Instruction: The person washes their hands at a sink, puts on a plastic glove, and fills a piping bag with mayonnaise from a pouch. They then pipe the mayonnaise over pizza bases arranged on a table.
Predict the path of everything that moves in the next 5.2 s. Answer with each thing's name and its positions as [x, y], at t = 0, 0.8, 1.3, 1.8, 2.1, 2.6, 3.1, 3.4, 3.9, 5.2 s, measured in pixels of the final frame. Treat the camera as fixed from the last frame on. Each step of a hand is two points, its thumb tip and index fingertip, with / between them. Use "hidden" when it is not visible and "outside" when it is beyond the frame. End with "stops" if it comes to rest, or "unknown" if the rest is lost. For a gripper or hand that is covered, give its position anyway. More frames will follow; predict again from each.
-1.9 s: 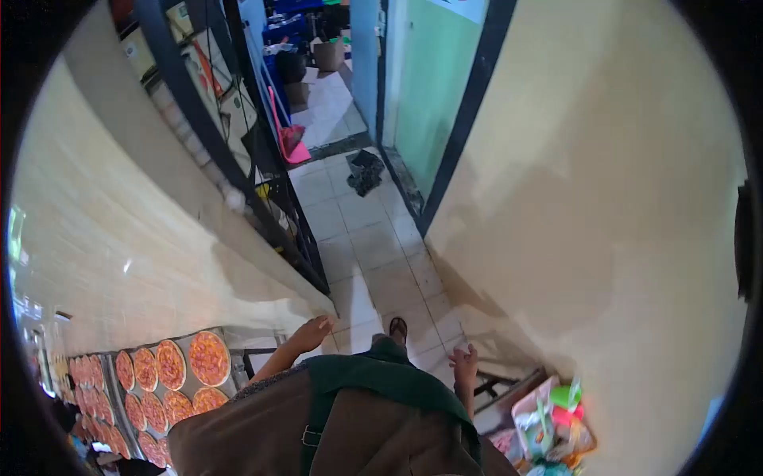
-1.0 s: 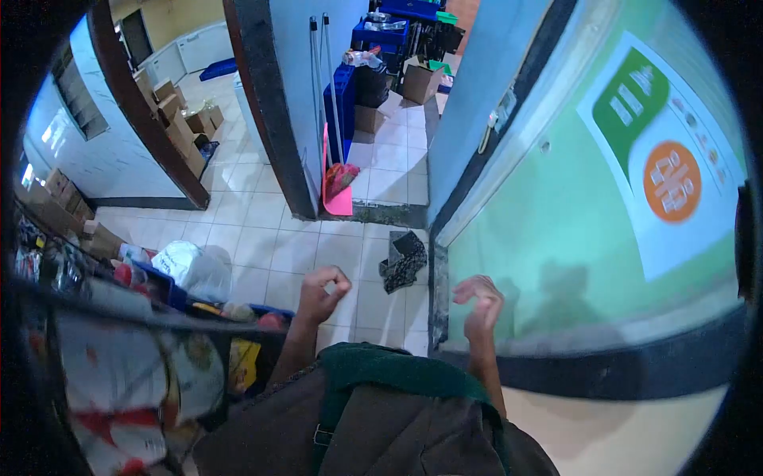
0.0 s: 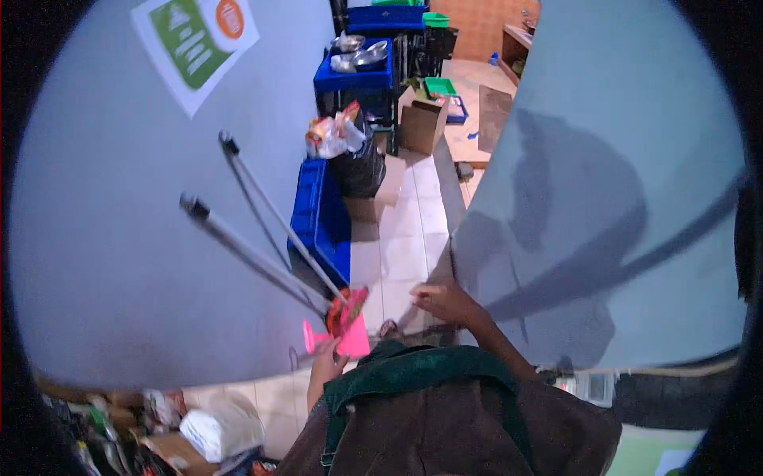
left hand: [346, 354]/[337, 339] [405, 102]/[406, 104] [421, 55]/[417, 69] [471, 43]/[466, 51] [461, 36]/[457, 45] [503, 29]/[500, 34] [497, 27]/[496, 33] [486, 27]/[488, 32] [526, 18]/[527, 19] [546, 37]/[548, 40]
right hand: [415, 303]/[416, 293] [462, 63]/[459, 81] [499, 52]/[494, 68] [526, 50]/[523, 64] [517, 31]/[513, 40] [537, 46]/[533, 52] [534, 31]/[533, 32] [528, 26]/[528, 27] [545, 26]/[544, 26] [544, 34]/[543, 37]

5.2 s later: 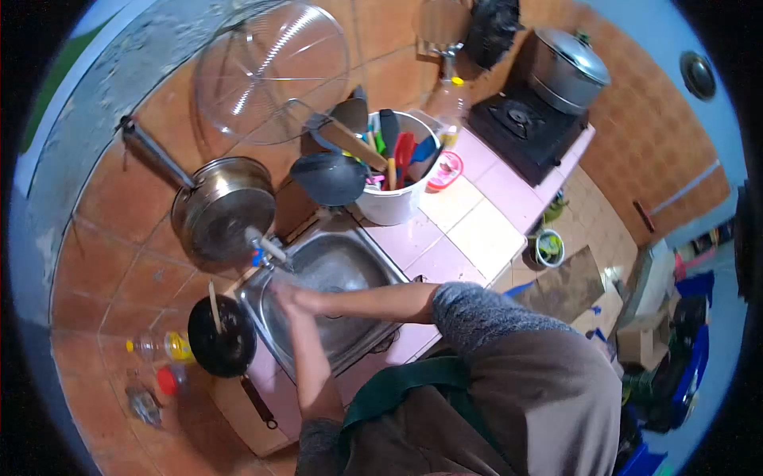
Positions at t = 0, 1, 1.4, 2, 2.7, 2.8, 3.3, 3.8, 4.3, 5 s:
small white crumpled scrap: hidden hidden [319, 213] [319, 213] [319, 213] [319, 213] [339, 220] [411, 243] stops
left hand: [288, 275]/[296, 267] [281, 296]/[287, 278] [279, 285]/[287, 271] [282, 286]/[287, 270] [290, 278]/[293, 269] [299, 279]/[301, 272] [300, 279]/[301, 273] [287, 281]/[296, 269] [287, 287]/[295, 273] [290, 292]/[292, 285]
right hand: [282, 292]/[282, 292] [280, 300]/[280, 288] [283, 292]/[282, 281] [277, 297]/[281, 278] [295, 272]/[301, 275] [310, 240]/[320, 237] [335, 231]/[339, 227] [289, 290]/[287, 280] [276, 287]/[269, 287] [295, 287]/[304, 293]

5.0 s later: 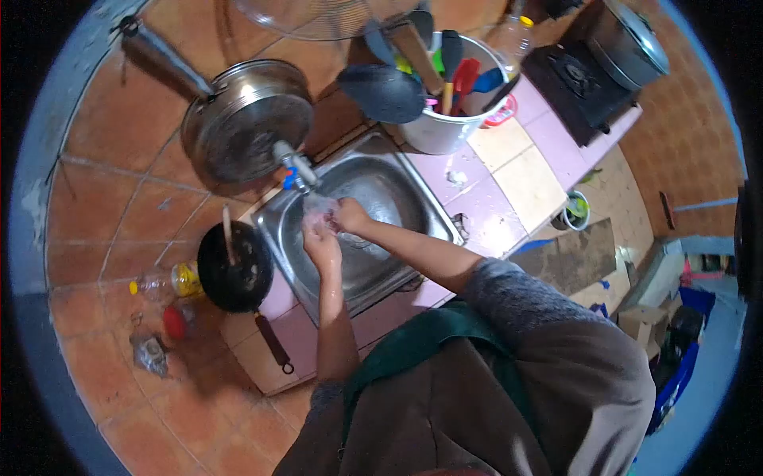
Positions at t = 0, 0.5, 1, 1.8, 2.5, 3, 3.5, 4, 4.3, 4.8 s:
blue tap handle: [290, 178] [289, 174] [282, 174] [270, 169] hidden hidden hidden hidden hidden hidden
small white crumpled scrap: [457, 177] [457, 177] [457, 177] [459, 176] [588, 185] [639, 194] [677, 205] [687, 225] [711, 274] hidden
left hand: [321, 220]/[323, 212] [282, 183]/[285, 173] [282, 198]/[280, 183] [465, 186]/[455, 179] [489, 168]/[489, 177] [644, 197]/[641, 197] [680, 208]/[679, 208] [690, 228]/[688, 226] [712, 273]/[711, 274] [721, 305]/[718, 303]
right hand: [325, 213]/[334, 220] [372, 237]/[383, 230] [411, 228]/[412, 225] [534, 291]/[534, 284] [622, 332]/[623, 327] [638, 313]/[635, 315] [619, 335]/[615, 338] [687, 297]/[684, 299] [687, 309]/[682, 313] [709, 316]/[707, 318]

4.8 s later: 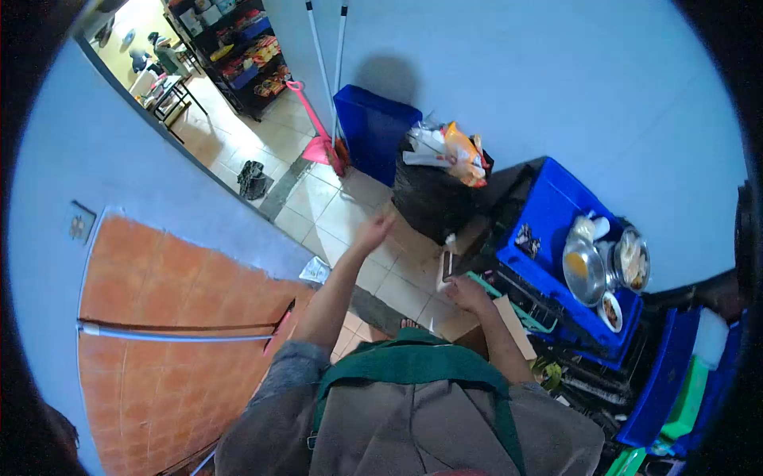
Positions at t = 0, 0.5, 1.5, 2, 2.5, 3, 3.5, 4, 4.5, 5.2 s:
left hand: [391, 218]/[386, 226] [291, 239]/[296, 243] [225, 143]/[223, 148] [175, 64]/[183, 54] [170, 62]/[168, 63] [163, 67]/[164, 67] [166, 69]/[168, 72] [161, 74]/[164, 77] [164, 84]/[165, 87] [146, 101]/[144, 103]
right hand: [446, 294]/[450, 290] [417, 192]/[422, 196] [246, 91]/[248, 96] [216, 83]/[217, 87] [178, 85]/[178, 89] [169, 78]/[170, 82] [163, 78]/[163, 80] [164, 68]/[164, 71] [177, 71]/[178, 73] [151, 91]/[151, 92]

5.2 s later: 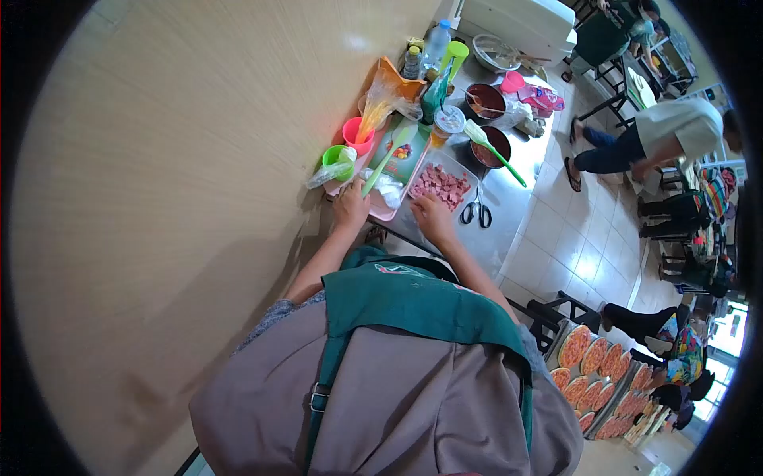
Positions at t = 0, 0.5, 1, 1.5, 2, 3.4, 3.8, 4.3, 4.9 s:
clear plastic glove: [389, 190] [378, 180] [375, 177] [409, 231] [495, 295] [596, 306] [600, 263] [636, 181] [640, 154]
left hand: [368, 195]/[361, 183] [357, 190]/[352, 176] [383, 205]/[386, 188] [389, 215]/[393, 196] [499, 271]/[498, 276] [611, 301]/[608, 300] [610, 255]/[606, 254] [643, 187]/[640, 184] [645, 151]/[642, 151]
right hand: [415, 209]/[418, 205] [389, 184]/[391, 181] [384, 182]/[383, 184] [474, 210]/[467, 211] [520, 331]/[514, 328] [611, 308]/[607, 307] [616, 259]/[613, 259] [641, 201]/[640, 197] [646, 162]/[646, 160]

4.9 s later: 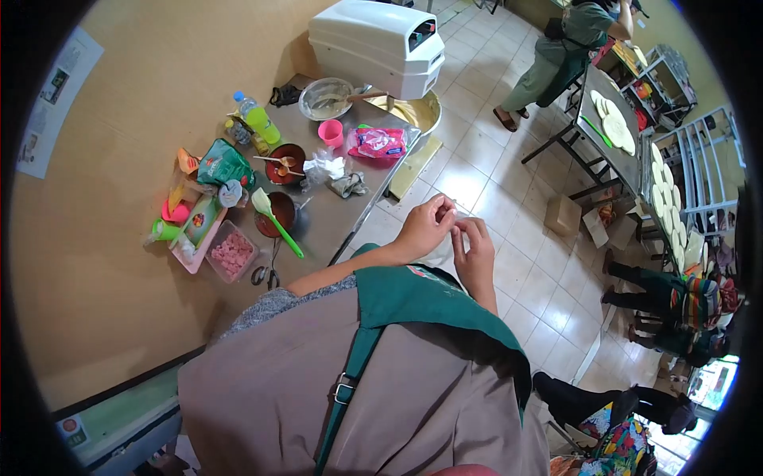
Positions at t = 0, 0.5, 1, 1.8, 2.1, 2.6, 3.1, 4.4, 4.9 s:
clear plastic glove: [458, 217] [450, 199] [434, 171] [445, 144] [419, 139] [391, 165] [380, 192] [395, 176] [396, 185]
left hand: [455, 213]/[452, 213] [447, 191]/[441, 189] [449, 199]/[452, 187] [446, 190]/[442, 180] [416, 186]/[412, 184] [394, 213]/[390, 212] [387, 208]/[380, 207] [403, 213]/[403, 208] [408, 224]/[407, 218]
right hand: [457, 231]/[460, 228] [442, 224]/[446, 222] [453, 181]/[447, 174] [470, 145]/[442, 134] [442, 147]/[420, 135] [394, 183]/[386, 156] [380, 216]/[371, 212] [441, 153]/[388, 149] [433, 163]/[388, 171]

